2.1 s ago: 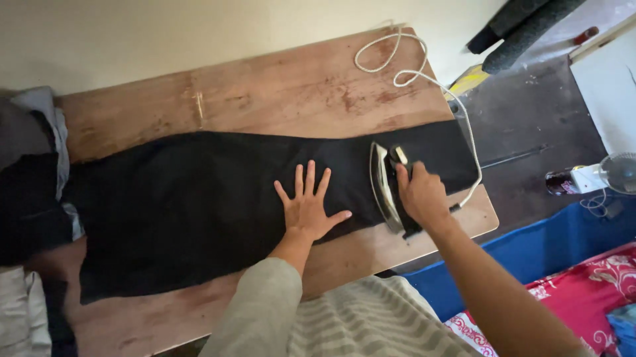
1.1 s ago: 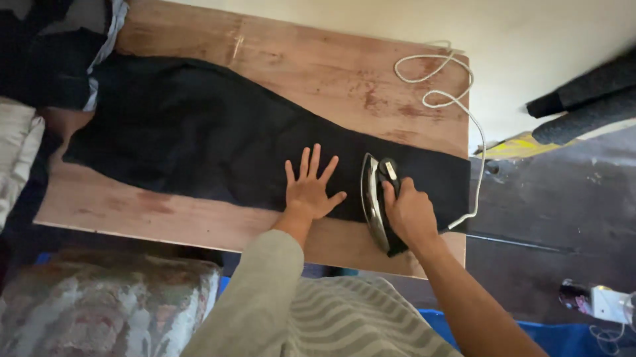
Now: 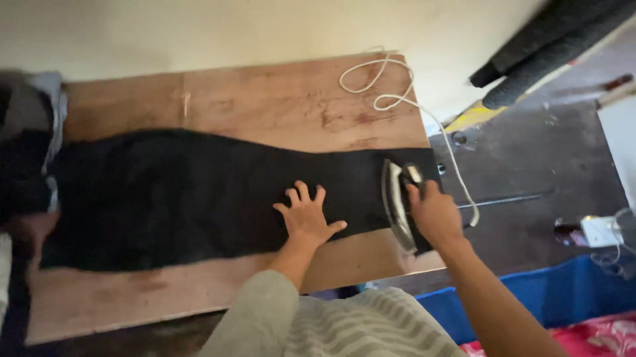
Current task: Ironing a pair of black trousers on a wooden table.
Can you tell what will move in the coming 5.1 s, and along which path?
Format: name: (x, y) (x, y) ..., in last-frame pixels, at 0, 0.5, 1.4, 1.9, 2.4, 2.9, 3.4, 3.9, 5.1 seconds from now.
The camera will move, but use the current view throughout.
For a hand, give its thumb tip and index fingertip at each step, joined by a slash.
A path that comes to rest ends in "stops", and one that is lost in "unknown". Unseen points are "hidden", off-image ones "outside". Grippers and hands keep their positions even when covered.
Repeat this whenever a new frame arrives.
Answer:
black and chrome clothes iron with white cord: (406, 206) (421, 208) (423, 196) (409, 188) (388, 185) (354, 187) (341, 182) (340, 180) (384, 196)
left hand: (342, 225)/(318, 189) (359, 214)/(352, 178) (373, 218)/(350, 184) (338, 217)/(322, 195) (326, 216)/(321, 193) (278, 171)/(274, 155) (266, 185)/(256, 154) (263, 203)/(255, 168) (297, 208)/(289, 190)
right hand: (410, 187)/(426, 198) (432, 189)/(444, 204) (417, 185)/(430, 182) (402, 176)/(417, 174) (381, 172)/(396, 172) (348, 170)/(365, 177) (338, 166)/(355, 177) (341, 176)/(348, 171) (380, 187)/(397, 182)

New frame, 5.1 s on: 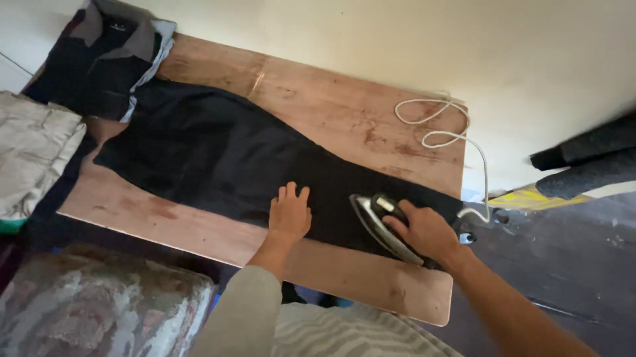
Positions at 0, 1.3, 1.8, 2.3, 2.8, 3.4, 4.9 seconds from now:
black and chrome clothes iron with white cord: (391, 227) (421, 227) (418, 224) (431, 232) (446, 252) (434, 235) (361, 215)
left hand: (307, 209)/(306, 191) (312, 217)/(307, 188) (307, 214)/(307, 187) (308, 216)/(310, 190) (381, 243)/(386, 207) (383, 251)/(382, 207) (292, 219)/(296, 191)
right hand: (389, 217)/(408, 219) (427, 204)/(438, 224) (428, 203)/(439, 223) (443, 210)/(456, 228) (450, 235)/(466, 249) (433, 228)/(448, 227) (363, 215)/(374, 206)

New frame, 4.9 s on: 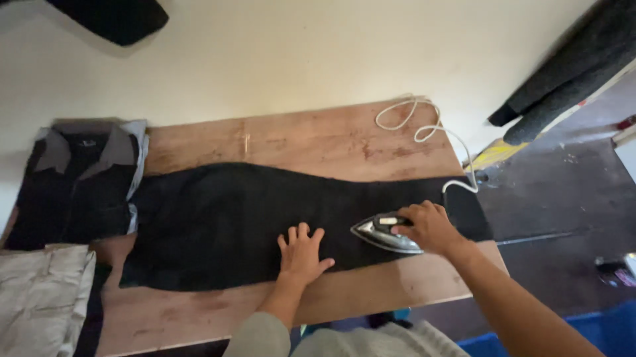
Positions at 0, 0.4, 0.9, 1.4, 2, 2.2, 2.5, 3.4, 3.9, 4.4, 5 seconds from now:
black and chrome clothes iron with white cord: (392, 233) (356, 243) (399, 231) (389, 242) (509, 219) (542, 216) (540, 209) (291, 196) (289, 183) (369, 201) (433, 210)
left hand: (330, 262)/(321, 234) (329, 267)/(317, 227) (330, 268)/(317, 228) (334, 273)/(309, 233) (438, 255)/(424, 224) (477, 249)/(463, 215) (492, 236)/(486, 216) (241, 194)/(239, 181) (239, 189)/(234, 171) (243, 191)/(238, 171) (332, 217)/(324, 191)
right hand: (394, 232)/(399, 220) (360, 248)/(362, 232) (404, 237)/(409, 222) (393, 244)/(395, 226) (504, 198)/(523, 210) (540, 196)/(561, 214) (541, 193)/(559, 205) (278, 184)/(297, 182) (277, 164)/(298, 168) (367, 185)/(389, 191) (433, 191)/(454, 201)

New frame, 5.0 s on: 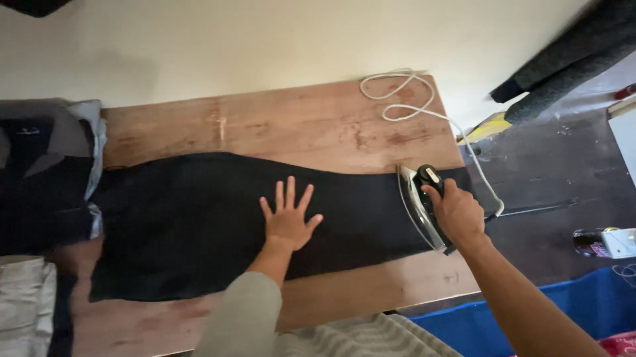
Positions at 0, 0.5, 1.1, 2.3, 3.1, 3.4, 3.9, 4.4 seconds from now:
black and chrome clothes iron with white cord: (425, 207) (505, 209) (404, 233) (290, 248) (453, 208) (480, 200) (449, 210) (398, 216)
left hand: (317, 217)/(308, 187) (321, 212)/(303, 190) (315, 233)/(296, 213) (221, 258)/(214, 233) (298, 242)/(277, 216) (296, 240)/(277, 216) (350, 237)/(327, 210) (338, 242)/(319, 202)
right hand: (426, 188)/(447, 197) (509, 188)/(526, 202) (406, 235)/(421, 227) (291, 250)/(309, 237) (452, 188)/(470, 198) (480, 178)/(496, 188) (442, 196)/(460, 200) (395, 207)/(413, 202)

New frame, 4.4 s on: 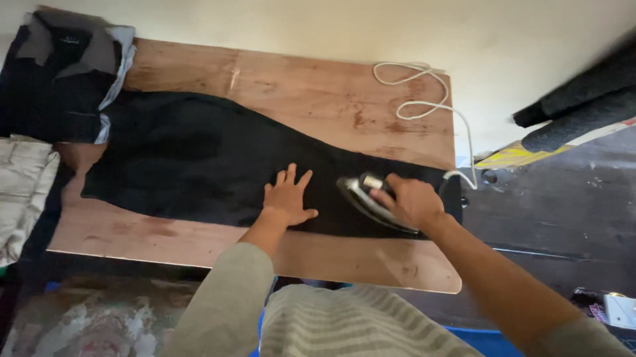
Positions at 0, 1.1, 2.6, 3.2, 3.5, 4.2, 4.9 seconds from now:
black and chrome clothes iron with white cord: (377, 202) (316, 170) (284, 148) (266, 136) (295, 146) (427, 200) (431, 203)
left hand: (315, 214)/(308, 173) (274, 196)/(266, 153) (237, 186)/(225, 177) (231, 129)/(232, 110) (236, 132)/(236, 111) (305, 191)/(302, 166) (329, 215)/(318, 188)
right hand: (375, 193)/(396, 193) (311, 157)/(334, 166) (275, 136)/(296, 137) (264, 127)/(283, 126) (292, 133)/(312, 139) (431, 181)/(447, 196) (433, 191)/(448, 193)

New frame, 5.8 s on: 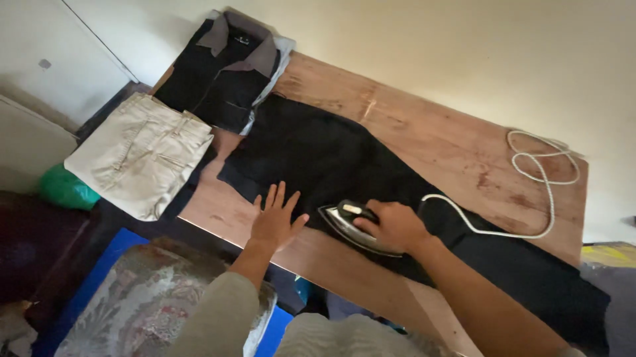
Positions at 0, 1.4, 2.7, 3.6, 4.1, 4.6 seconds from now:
black and chrome clothes iron with white cord: (360, 227) outside (480, 244) (471, 227) (461, 244) (452, 246)
left hand: (306, 217)/(297, 195) (525, 313)/(539, 273) (401, 213)/(396, 176) (402, 213)/(400, 183) (375, 242)/(363, 212) (351, 268)/(338, 239)
right hand: (359, 223)/(374, 218) outside (480, 234)/(496, 245) (471, 218)/(489, 231) (461, 230)/(479, 239) (445, 232)/(457, 224)

